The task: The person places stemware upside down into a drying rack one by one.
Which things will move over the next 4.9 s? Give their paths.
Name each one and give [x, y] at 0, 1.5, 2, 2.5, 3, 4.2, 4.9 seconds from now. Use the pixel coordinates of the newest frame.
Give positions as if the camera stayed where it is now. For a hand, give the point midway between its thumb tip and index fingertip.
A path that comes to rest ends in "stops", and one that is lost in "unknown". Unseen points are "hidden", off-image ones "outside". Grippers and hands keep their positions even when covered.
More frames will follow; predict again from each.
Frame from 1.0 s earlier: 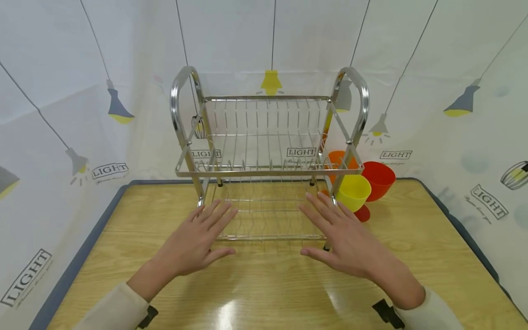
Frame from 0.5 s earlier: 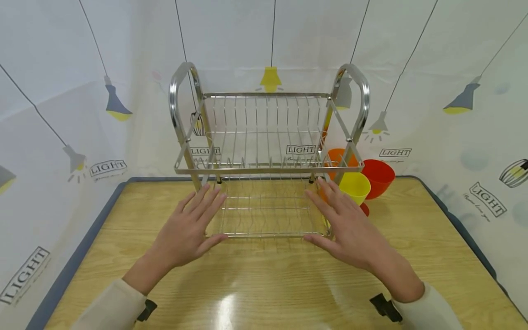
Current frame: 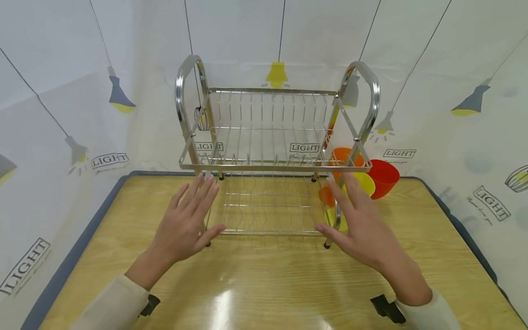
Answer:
left hand: [222, 204] [199, 174] [203, 168] [204, 165] stops
right hand: [320, 201] [338, 182] [349, 178] [358, 181] [361, 184] [355, 187] [353, 188]

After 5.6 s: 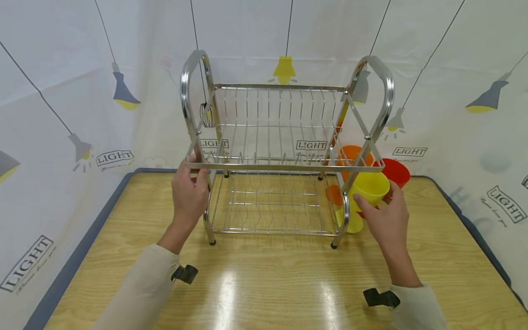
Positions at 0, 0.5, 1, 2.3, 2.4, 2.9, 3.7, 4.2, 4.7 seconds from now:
yellow plastic goblet: [367, 195] [371, 195] [374, 194] [376, 206] [377, 207] [372, 214] [357, 214] [341, 215] [325, 210]
right hand: [367, 186] [372, 184] [380, 183] [383, 190] [383, 191] [380, 195] [368, 194] [350, 194] [334, 189]

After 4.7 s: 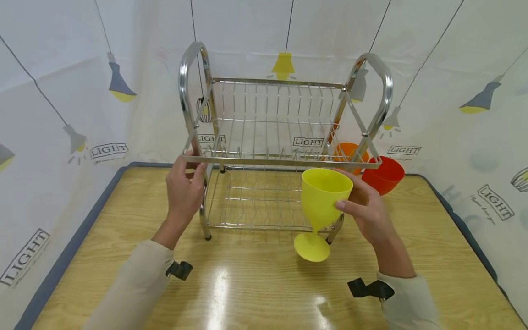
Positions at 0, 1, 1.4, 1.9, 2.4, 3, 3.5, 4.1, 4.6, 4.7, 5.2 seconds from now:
yellow plastic goblet: [322, 206] [294, 208] [287, 207] [286, 205] [285, 199] [285, 195] [285, 193] [279, 195] [275, 197] stops
left hand: [206, 158] [206, 159] [206, 160] [203, 164] [211, 168] [233, 169] [240, 169] [253, 180] [259, 185] [260, 185] [266, 187]
right hand: [331, 186] [301, 188] [295, 188] [293, 188] [294, 187] [294, 191] [292, 192] [283, 196] [279, 202] stops

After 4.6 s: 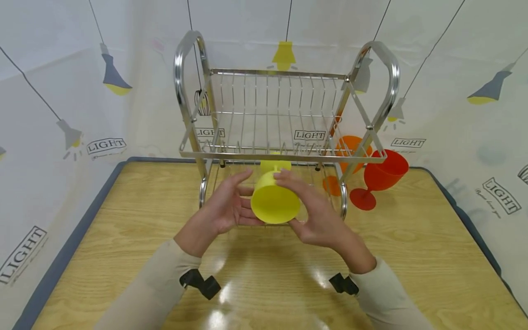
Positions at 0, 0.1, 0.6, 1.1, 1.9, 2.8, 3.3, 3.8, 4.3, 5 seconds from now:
yellow plastic goblet: [276, 193] [275, 194] [275, 195] [272, 191] [264, 187] [263, 190] [273, 196] [277, 195] [280, 196] [308, 193]
left hand: [259, 180] [260, 181] [267, 183] [263, 180] [260, 182] [270, 190] [273, 195] [276, 194] [280, 193] [262, 183]
right hand: [280, 198] [280, 199] [280, 203] [286, 200] [284, 197] [285, 195] [286, 195] [287, 194] [289, 193] [304, 196]

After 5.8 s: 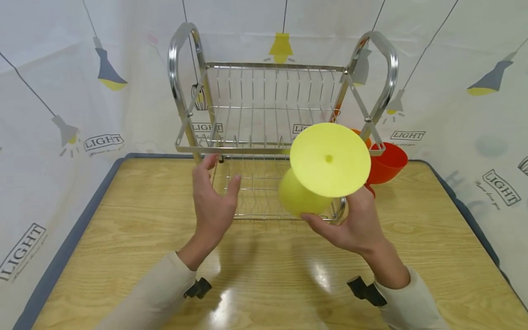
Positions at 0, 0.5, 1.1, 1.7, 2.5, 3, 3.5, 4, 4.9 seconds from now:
yellow plastic goblet: [318, 176] [334, 170] [350, 161] [364, 149] [385, 116] [377, 93] [360, 81] [343, 79] [331, 85]
left hand: [230, 165] [220, 163] [213, 160] [205, 158] [202, 150] [200, 141] stops
right hand: [309, 191] [322, 187] [337, 179] [347, 166] [367, 133] [361, 108] [348, 92] [333, 87] [330, 93]

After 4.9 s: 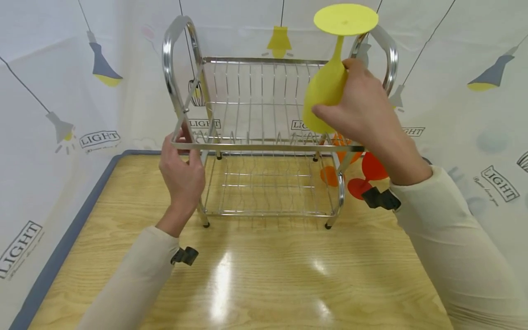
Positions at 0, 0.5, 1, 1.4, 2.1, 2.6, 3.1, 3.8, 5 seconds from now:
right hand: [329, 88] [326, 90] [326, 93] [330, 91] [340, 95] [360, 92] [366, 101] [393, 111] [388, 151]

